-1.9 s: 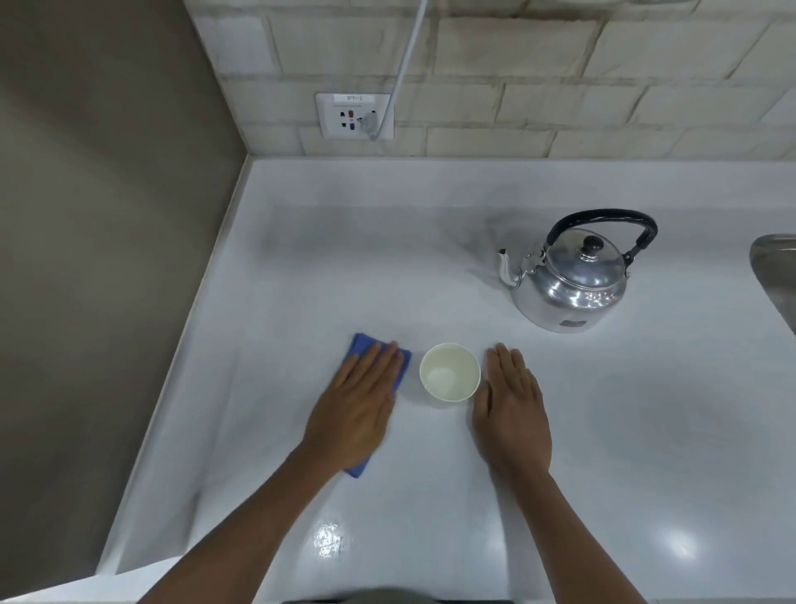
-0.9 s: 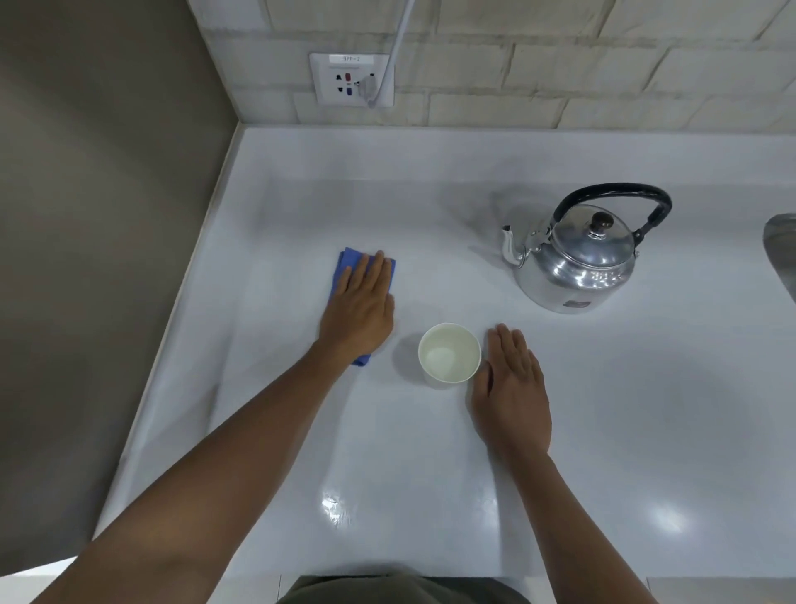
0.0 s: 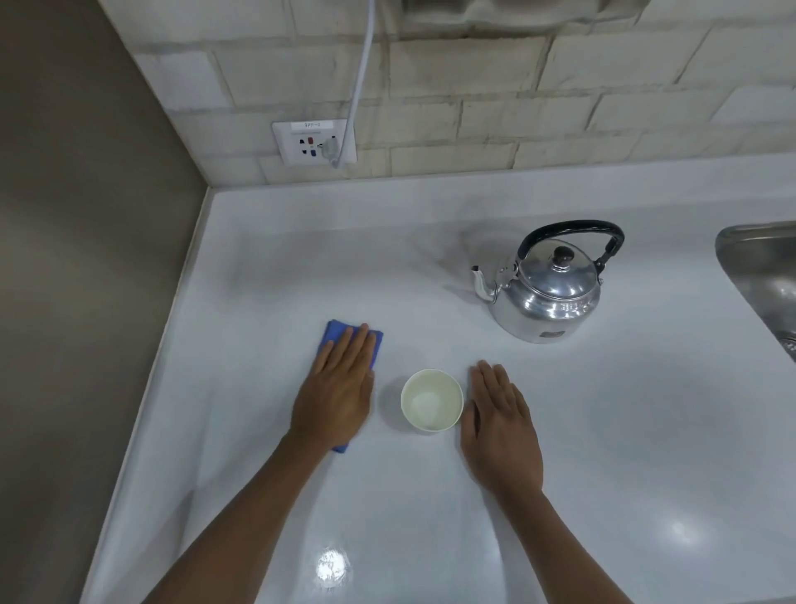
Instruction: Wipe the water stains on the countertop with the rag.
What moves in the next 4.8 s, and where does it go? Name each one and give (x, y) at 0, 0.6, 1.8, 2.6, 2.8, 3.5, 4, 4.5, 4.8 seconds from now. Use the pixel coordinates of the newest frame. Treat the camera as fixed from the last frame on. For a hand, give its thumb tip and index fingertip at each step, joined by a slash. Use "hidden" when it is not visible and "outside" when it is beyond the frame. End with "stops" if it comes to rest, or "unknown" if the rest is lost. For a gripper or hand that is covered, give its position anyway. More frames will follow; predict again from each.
blue rag: (342, 384) (357, 377) (369, 519) (539, 492) (507, 425) (494, 399) (472, 369) (442, 344) (424, 309)
left hand: (364, 373)/(366, 342) (380, 370)/(385, 338) (369, 471)/(362, 428) (364, 438)/(355, 398) (368, 422)/(356, 387) (369, 422)/(358, 387) (368, 419)/(357, 383) stops
right hand: (477, 407)/(479, 371) (478, 408)/(480, 371) (442, 516)/(420, 492) (519, 468)/(536, 427) (484, 402)/(498, 365) (476, 394)/(460, 359) (454, 367)/(434, 336) (426, 345)/(407, 315) (410, 297)/(396, 271)

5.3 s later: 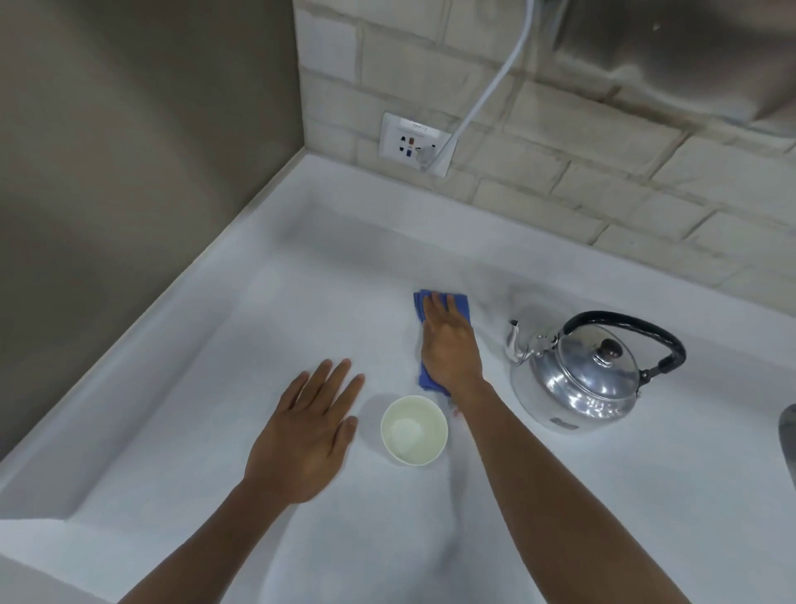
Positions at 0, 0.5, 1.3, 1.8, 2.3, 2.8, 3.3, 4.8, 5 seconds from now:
blue rag: (444, 342) (444, 341) (405, 334) (387, 332) (390, 335) (355, 324) (356, 333) (325, 411) (291, 470)
left hand: (348, 416)/(353, 375) (349, 418)/(354, 374) (349, 417)/(353, 373) (350, 417)/(355, 374) (411, 313)/(383, 292) (370, 330)/(379, 291) (376, 326)/(378, 296) (345, 409)/(350, 368) (316, 464)/(326, 419)
right hand: (434, 327)/(431, 296) (433, 324)/(429, 297) (388, 323)/(381, 293) (369, 322)/(358, 297) (460, 374)/(460, 343) (448, 388)/(451, 356) stops

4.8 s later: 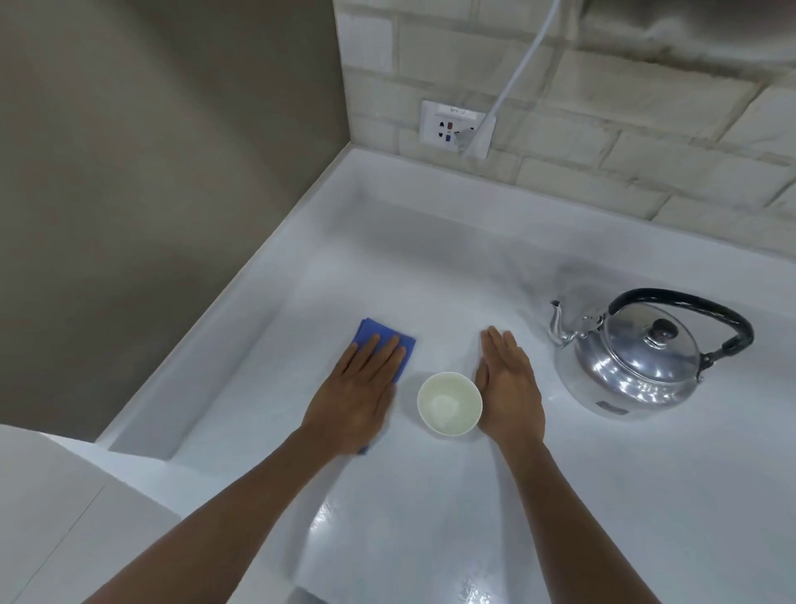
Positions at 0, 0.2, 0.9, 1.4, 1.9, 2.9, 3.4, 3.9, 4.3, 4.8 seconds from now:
blue rag: (369, 385) (339, 435) (321, 387) (327, 427) (323, 485) (376, 533) (411, 569) (474, 569) (479, 566) (500, 554)
left hand: (387, 383)/(393, 347) (361, 431)/(370, 392) (339, 384)/(344, 353) (347, 421)/(355, 382) (346, 486)/(362, 442) (392, 555)/(418, 505) (440, 566)/(468, 514) (359, 497)/(367, 436) stops
right hand: (489, 367)/(490, 337) (488, 367)/(489, 339) (488, 366)/(489, 338) (488, 366)/(490, 339) (494, 491)/(508, 452) (488, 518)/(505, 480) (471, 535)/(485, 493) (464, 550)/(494, 508) (447, 529)/(490, 498) (464, 521)/(505, 484)

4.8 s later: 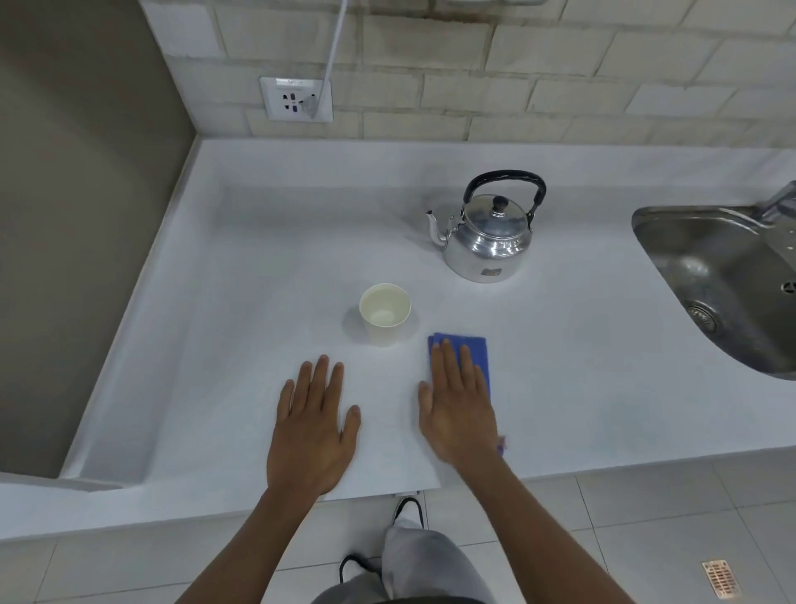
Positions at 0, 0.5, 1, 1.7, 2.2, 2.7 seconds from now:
blue rag: (461, 394) (462, 355) (444, 320) (427, 292) (470, 367) (490, 358)
left hand: (350, 409)/(334, 366) (351, 407)/(334, 366) (340, 373)/(327, 347) (339, 368)/(324, 340) stops
right hand: (430, 385)/(446, 349) (435, 347)/(445, 315) (425, 321)/(425, 289) (408, 290)/(403, 265) (447, 371)/(445, 335) (469, 348)/(472, 317)

